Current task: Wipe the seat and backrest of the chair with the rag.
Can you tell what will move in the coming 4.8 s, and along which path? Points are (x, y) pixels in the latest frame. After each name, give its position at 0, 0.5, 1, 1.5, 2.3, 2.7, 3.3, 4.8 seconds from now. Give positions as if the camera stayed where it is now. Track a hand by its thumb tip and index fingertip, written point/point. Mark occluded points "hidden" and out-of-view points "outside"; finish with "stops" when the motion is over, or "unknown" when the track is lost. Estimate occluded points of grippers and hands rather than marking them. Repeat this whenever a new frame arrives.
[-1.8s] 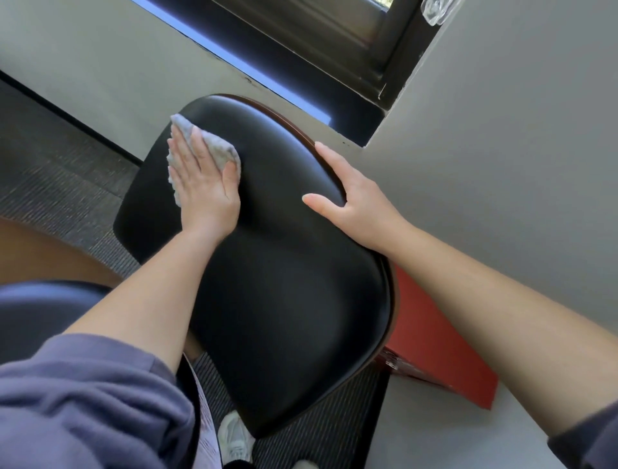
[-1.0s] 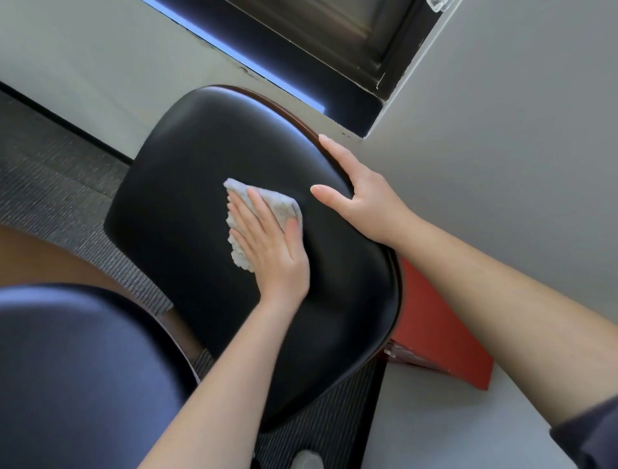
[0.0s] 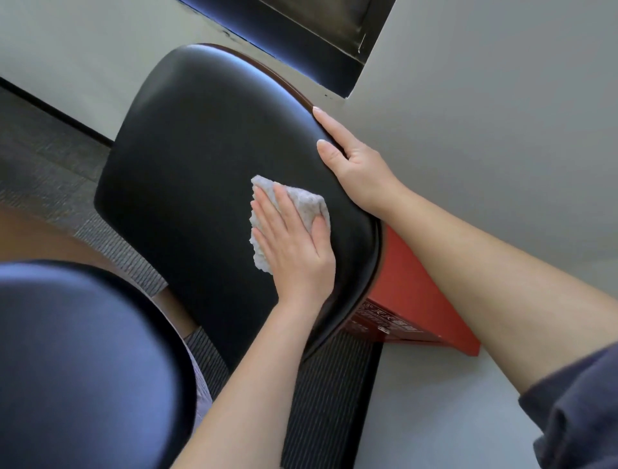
light gray rag: (287, 219) (219, 152) (137, 152) (210, 182) (303, 288) (291, 276) (322, 298) (255, 248)
left hand: (319, 213)/(274, 188) (250, 158)/(213, 127) (145, 139)/(108, 137) (234, 175)/(194, 161) (336, 305)/(311, 262) (322, 284)/(288, 245) (357, 301)/(326, 271) (287, 267)/(262, 224)
right hand: (321, 142)/(316, 109) (305, 153)/(310, 103) (308, 157)/(313, 109) (309, 158)/(315, 109) (320, 189)/(341, 138) (324, 199)/(351, 150) (324, 197)/(351, 148) (284, 177)/(317, 113)

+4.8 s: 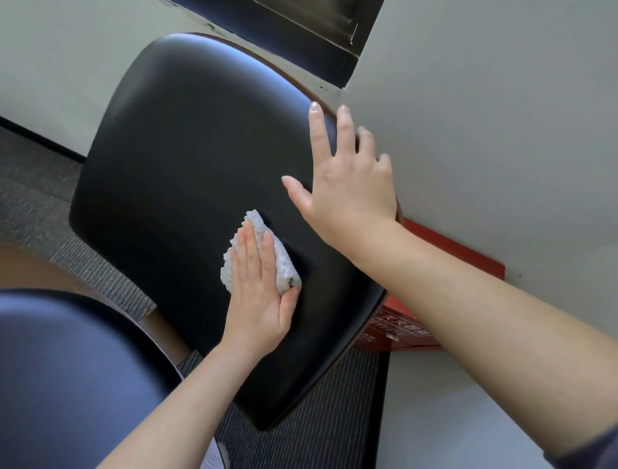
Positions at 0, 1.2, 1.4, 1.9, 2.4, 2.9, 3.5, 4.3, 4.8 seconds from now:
light gray rag: (258, 256) (196, 209) (166, 188) (116, 161) (112, 186) (122, 182) (165, 227) (246, 279) (240, 287)
left hand: (295, 274)/(263, 229) (218, 191)/(172, 185) (186, 170)/(140, 168) (138, 160)/(89, 145) (116, 171)/(75, 168) (141, 166)/(98, 172) (180, 210)/(144, 219) (240, 265)/(212, 244) (233, 286)/(191, 267)
right hand: (288, 173)/(320, 101) (242, 139)/(242, 69) (246, 142)/(248, 74) (247, 142)/(251, 75) (247, 143)/(251, 76) (245, 143)/(249, 75) (245, 142)/(245, 72) (248, 178)/(223, 124) (261, 284)/(228, 265)

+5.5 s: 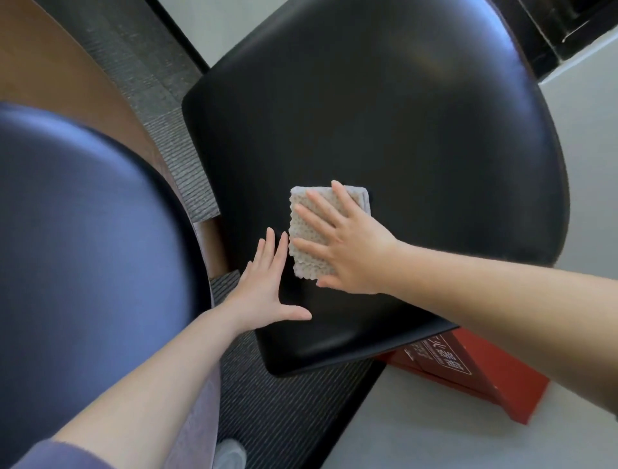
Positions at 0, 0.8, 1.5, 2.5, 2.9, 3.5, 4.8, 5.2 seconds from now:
light gray rag: (326, 228) (414, 272) (393, 278) (299, 325) (285, 335) (271, 338) (255, 294) (236, 231)
left hand: (312, 314)/(283, 233) (306, 349)/(280, 269) (302, 346)/(275, 276) (262, 355)/(247, 307) (197, 378)/(213, 334) (194, 377)/(204, 328) (154, 331)/(148, 266) (151, 334)/(143, 261)
right hand: (312, 280)/(288, 234) (398, 321)/(377, 263) (378, 314)/(371, 285) (288, 357)/(263, 320) (277, 367)/(257, 337) (276, 381)/(277, 361) (250, 328)/(251, 315) (232, 262)/(230, 246)

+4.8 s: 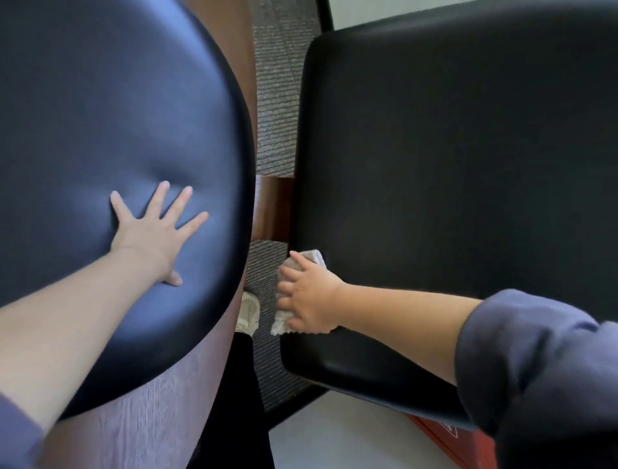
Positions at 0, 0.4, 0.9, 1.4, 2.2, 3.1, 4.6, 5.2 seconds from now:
light gray rag: (297, 286) (303, 211) (309, 136) (304, 194) (329, 53) (337, 91) (338, 219) (352, 263)
left hand: (187, 281)/(203, 210) (182, 282)/(201, 205) (179, 280)/(200, 205) (187, 229)/(202, 140) (168, 207)/(193, 126) (184, 250)/(204, 175) (170, 301)/(193, 229) (167, 320)/(192, 245)
right hand: (284, 321)/(282, 303) (287, 244)/(287, 222) (289, 168)/(288, 142) (292, 222)/(283, 201) (301, 75)/(317, 50) (308, 133)/(298, 92) (311, 247)/(305, 207) (319, 287)/(321, 243)

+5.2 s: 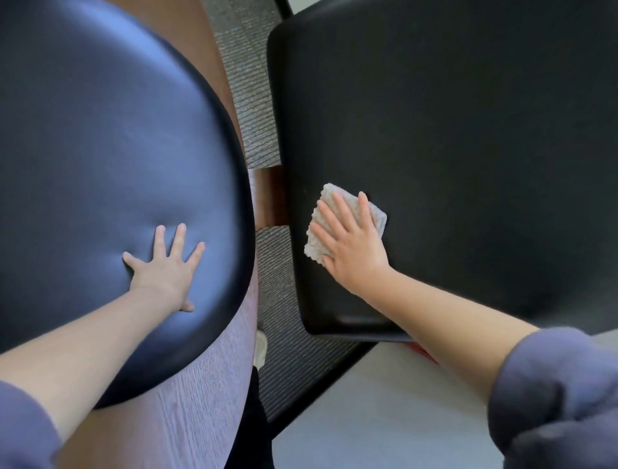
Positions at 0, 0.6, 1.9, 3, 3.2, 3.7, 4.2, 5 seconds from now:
light gray rag: (343, 223) (371, 285) (292, 142) outside outside (526, 45) (367, 154) (339, 209)
left hand: (195, 307)/(201, 240) (194, 332)/(196, 261) (204, 266)/(209, 205) (198, 265)/(201, 194) stops
right hand: (318, 251)/(312, 212) (350, 317)/(338, 281) (275, 170)/(269, 142) (393, 34)/outside (428, 38)/outside (456, 84)/(487, 12) (342, 185)/(331, 148) (321, 234)/(308, 202)

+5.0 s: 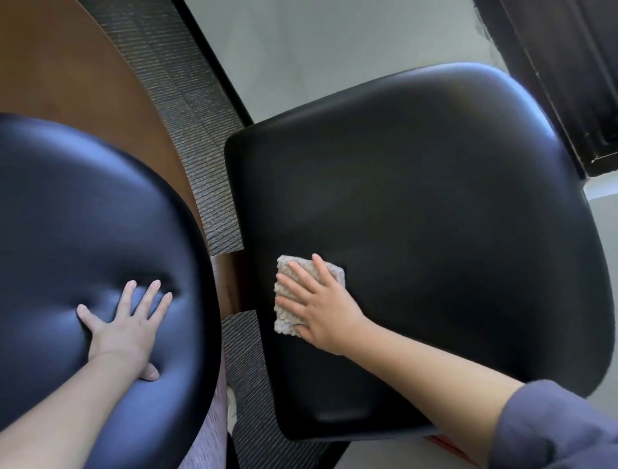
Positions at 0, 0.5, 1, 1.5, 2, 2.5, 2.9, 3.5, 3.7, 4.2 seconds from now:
light gray rag: (307, 294) (334, 291) (275, 315) (414, 254) (418, 265) (488, 242) (567, 228) (568, 308) (557, 328) (460, 393)
left hand: (159, 375)/(164, 293) (159, 371)/(165, 292) (186, 356)/(196, 308) (335, 310)/(336, 274) (385, 295)/(398, 259) (541, 255)/(471, 207) (616, 274)/(589, 229) (591, 370)/(588, 332) (569, 385)/(588, 344) (462, 423)/(501, 387)
right hand: (291, 323)/(276, 290) (311, 324)/(302, 283) (261, 345)/(253, 318) (380, 275)/(380, 235) (445, 274)/(442, 237) (605, 303)/(603, 267) (588, 315)/(587, 286) (607, 364)/(614, 344) (610, 358)/(610, 336) (587, 370)/(558, 341)

